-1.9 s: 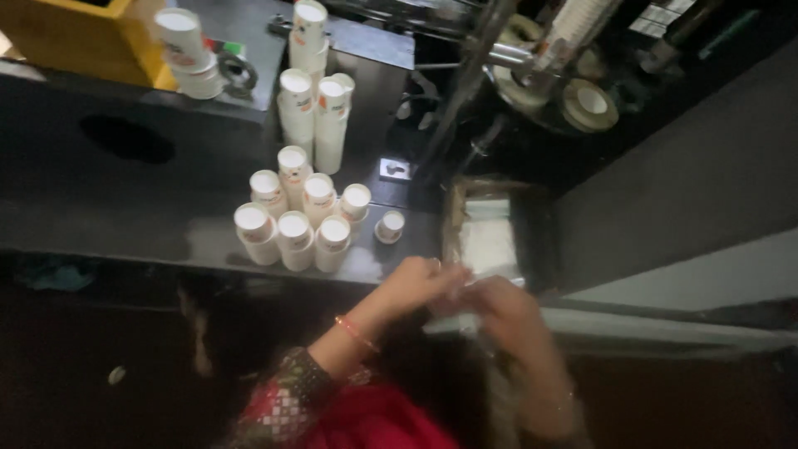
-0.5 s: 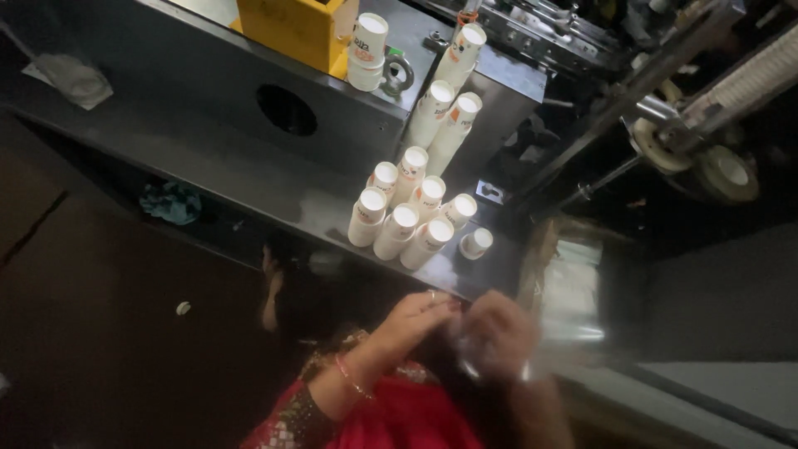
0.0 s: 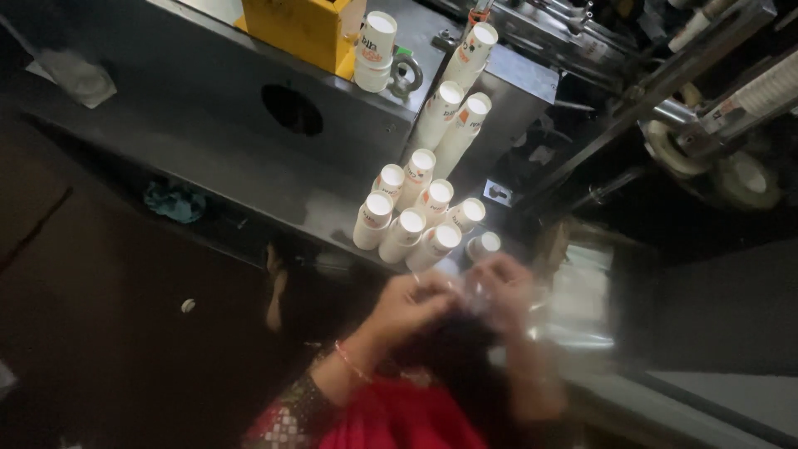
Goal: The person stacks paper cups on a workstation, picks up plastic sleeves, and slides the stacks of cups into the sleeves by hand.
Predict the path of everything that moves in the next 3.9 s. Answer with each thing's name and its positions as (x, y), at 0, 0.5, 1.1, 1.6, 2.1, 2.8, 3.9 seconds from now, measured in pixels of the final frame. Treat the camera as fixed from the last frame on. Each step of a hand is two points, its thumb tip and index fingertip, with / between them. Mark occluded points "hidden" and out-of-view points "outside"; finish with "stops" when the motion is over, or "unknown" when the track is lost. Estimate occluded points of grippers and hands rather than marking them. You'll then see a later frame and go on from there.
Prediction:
white paper cup stack: (433, 247) (433, 265) (456, 366) (538, 369) hidden hidden hidden
clear plastic sleeve: (471, 294) (433, 265) (455, 356) (538, 369) hidden hidden hidden
clear plastic sleeve: hidden hidden hidden hidden hidden (666, 342) (460, 325)
left hand: (447, 298)/(453, 293) (407, 267)/(404, 264) (457, 295)/(463, 292) (485, 331)/(486, 328) (484, 330)/(484, 328) (567, 343)/(571, 342) (435, 292)/(443, 291)
right hand: (475, 271)/(472, 272) (448, 257)/(443, 242) (465, 316)/(456, 306) (529, 373)/(531, 358) (555, 301)/(560, 286) (660, 350)/(653, 350) (495, 337)/(502, 339)

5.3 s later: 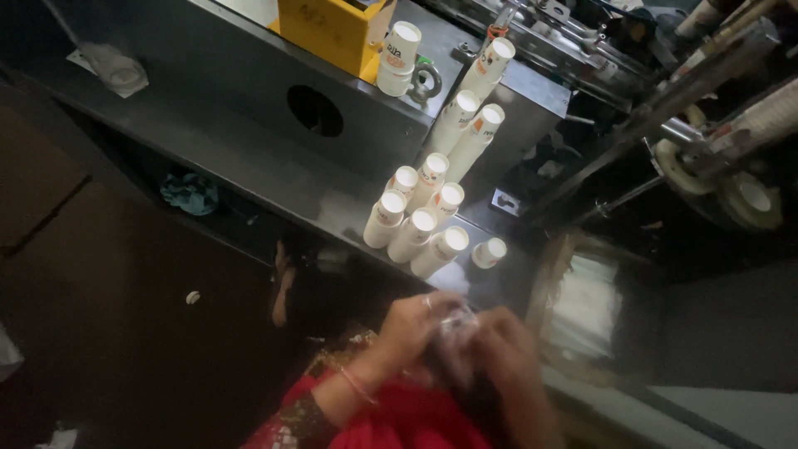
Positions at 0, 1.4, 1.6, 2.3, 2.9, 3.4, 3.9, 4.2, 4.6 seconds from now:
white paper cup stack: (439, 252) (433, 293) (443, 327) (491, 372) hidden hidden hidden hidden hidden
clear plastic sleeve: (456, 337) (434, 300) (443, 327) (492, 372) hidden hidden hidden hidden hidden
clear plastic sleeve: hidden hidden hidden hidden hidden (451, 327) (475, 351) (508, 375) (497, 391)
left hand: (442, 310)/(453, 295) (406, 283)/(409, 283) (429, 280)/(432, 275) (495, 348)/(495, 338) (499, 320)/(496, 316) (402, 266)/(408, 268) (421, 346)/(425, 345) (475, 335)/(473, 348) (476, 366)/(468, 365)
right hand: (481, 325)/(476, 333) (438, 270)/(441, 262) (455, 272)/(458, 269) (509, 394)/(511, 373) (509, 391)/(521, 364) (562, 401)/(555, 398) (517, 354)/(508, 334) (505, 335)/(500, 346) (467, 318)/(467, 326)

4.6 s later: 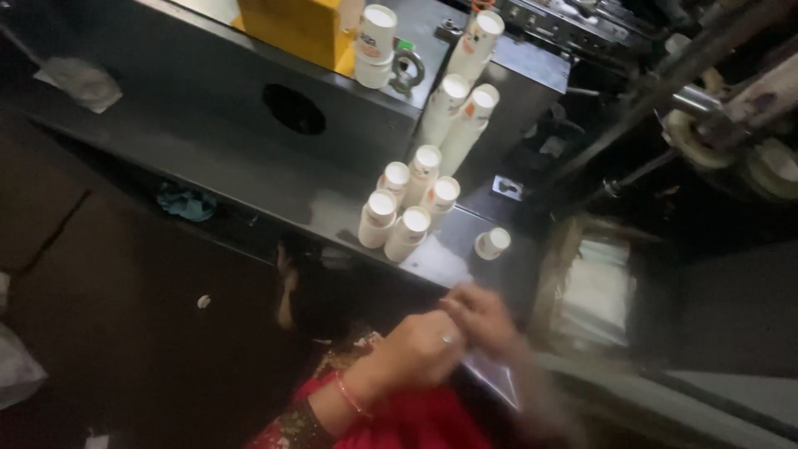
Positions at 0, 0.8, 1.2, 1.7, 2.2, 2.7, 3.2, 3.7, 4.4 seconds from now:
white paper cup stack: (438, 202) (438, 202) (438, 202) (431, 281) (447, 351) (489, 350) hidden hidden hidden
clear plastic sleeve: (486, 368) (430, 337) (457, 258) (431, 283) (446, 347) (485, 350) hidden hidden hidden
clear plastic sleeve: hidden hidden hidden hidden hidden hidden hidden (590, 272) (588, 325)
left hand: (460, 347)/(452, 346) (426, 317)/(422, 328) (432, 253)/(436, 256) (408, 264)/(407, 263) (445, 287)/(449, 279) (478, 332)/(480, 317) (458, 298)/(462, 299) (445, 295)/(449, 296) (558, 288)/(558, 278)
right hand: (451, 297)/(454, 305) (468, 268)/(466, 250) (477, 234)/(472, 233) (437, 256)/(442, 246) (462, 306)/(461, 294) (508, 358)/(516, 338) (608, 321)/(608, 309) (580, 280)/(576, 276) (607, 321)/(608, 326)

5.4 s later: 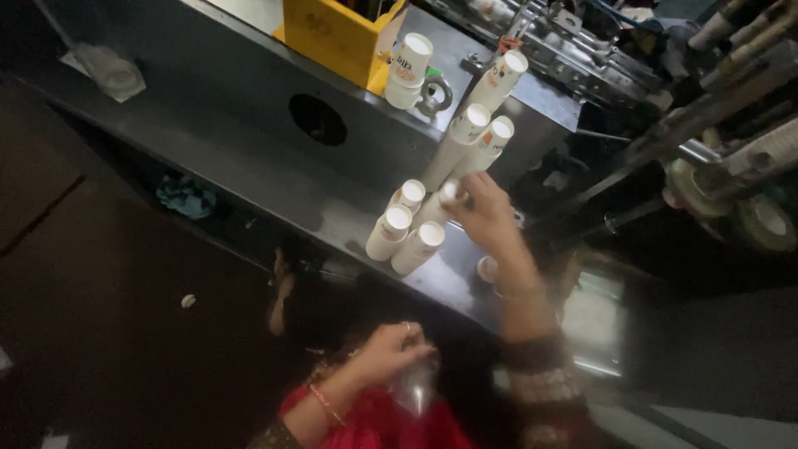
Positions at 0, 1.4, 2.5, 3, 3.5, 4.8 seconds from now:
white paper cup stack: (438, 203) (449, 260) (452, 358) (484, 389) hidden hidden
clear plastic sleeve: (415, 380) (462, 353) (453, 359) (486, 390) hidden hidden
left hand: (431, 352)/(421, 352) (459, 352)/(451, 350) (448, 285)/(451, 278) (514, 379)/(506, 354) (517, 343)/(512, 340) (502, 344)/(493, 349)
right hand: (444, 204)/(460, 194) (458, 331)/(460, 329) (466, 303)/(465, 294) (514, 366)/(515, 346) unknown

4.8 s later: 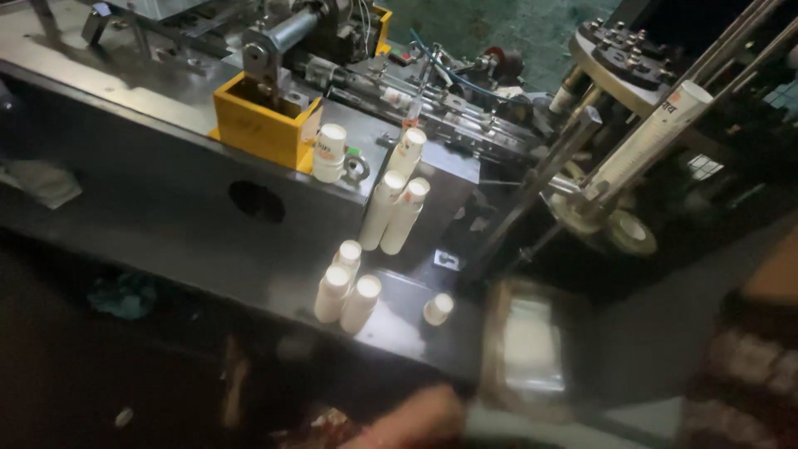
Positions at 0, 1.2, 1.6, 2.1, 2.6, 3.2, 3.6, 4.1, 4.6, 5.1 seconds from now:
long white paper cup stack: (648, 140) (437, 330) (431, 320) (428, 312) (446, 301) (392, 329) (392, 322) (395, 324) (386, 299) (386, 299)
left hand: (452, 401)/(446, 409) (394, 375)/(384, 351) (372, 360)/(366, 357) (368, 343)/(368, 353) (377, 337)/(376, 342) (353, 363)/(349, 367) (360, 346)/(354, 353) (379, 347)/(379, 351) (366, 360)/(361, 365) (401, 358)/(390, 335)

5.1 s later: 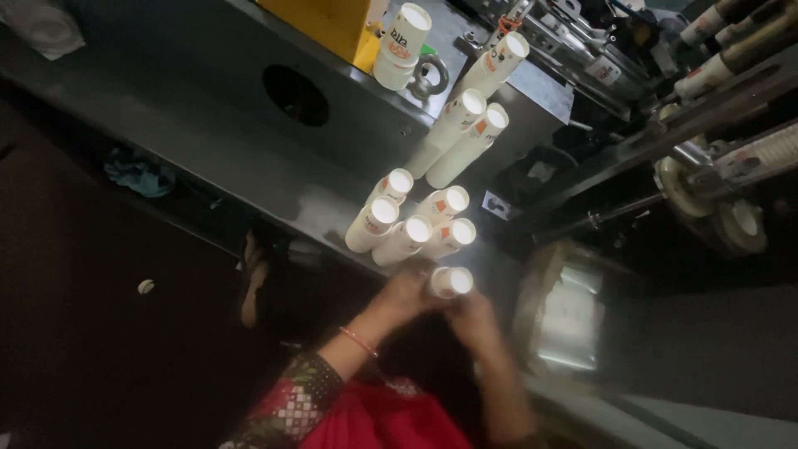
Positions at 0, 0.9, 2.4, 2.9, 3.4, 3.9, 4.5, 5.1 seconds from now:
tall white paper cup stack: (469, 145) (527, 164) (477, 258) (487, 257) (463, 295) (463, 289) (458, 287) (456, 284)
left hand: (448, 299)/(439, 271) (449, 300)/(444, 270) (414, 279)/(406, 282) (420, 281)/(414, 284) (414, 297)/(403, 300) (436, 301)/(422, 304) (449, 308)/(436, 312) (433, 309)/(415, 305)
right hand: (451, 304)/(452, 287) (474, 196)/(490, 176) (443, 280)/(456, 259) (438, 279)/(457, 256) (434, 310)/(452, 295) (455, 311)/(474, 283) (492, 290)/(511, 263) (444, 122)/(465, 90)

